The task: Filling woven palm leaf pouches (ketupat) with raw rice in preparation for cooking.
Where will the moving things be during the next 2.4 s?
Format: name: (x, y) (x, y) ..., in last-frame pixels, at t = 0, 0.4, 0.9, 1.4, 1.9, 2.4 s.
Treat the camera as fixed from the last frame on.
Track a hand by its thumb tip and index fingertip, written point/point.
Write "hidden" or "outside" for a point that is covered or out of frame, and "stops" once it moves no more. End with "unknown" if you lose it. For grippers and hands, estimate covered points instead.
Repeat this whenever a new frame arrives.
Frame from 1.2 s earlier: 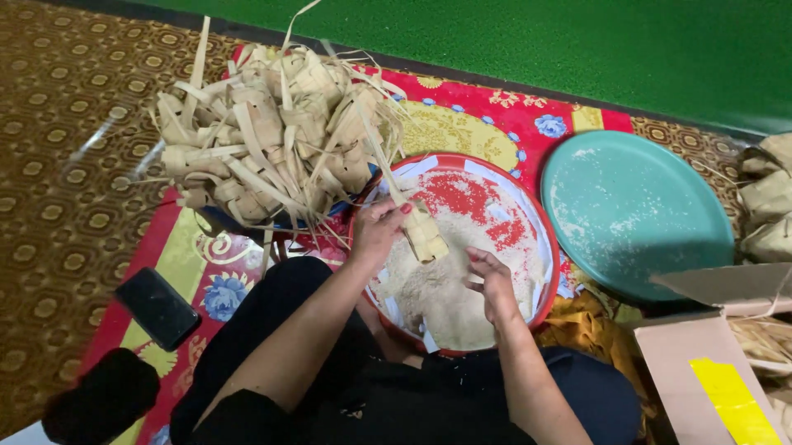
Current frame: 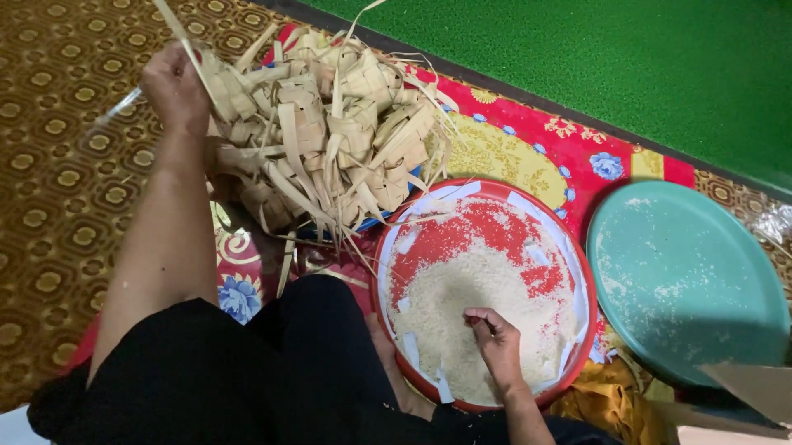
left hand: (200, 55)/(205, 57) (228, 82)/(187, 36) (182, 108)/(182, 81) (356, 225)/(350, 207) (417, 296)/(415, 275) (432, 301)/(434, 281)
right hand: (474, 319)/(464, 311) (470, 320)/(460, 312) (472, 317)/(461, 309) (487, 318)/(479, 309) outside outside

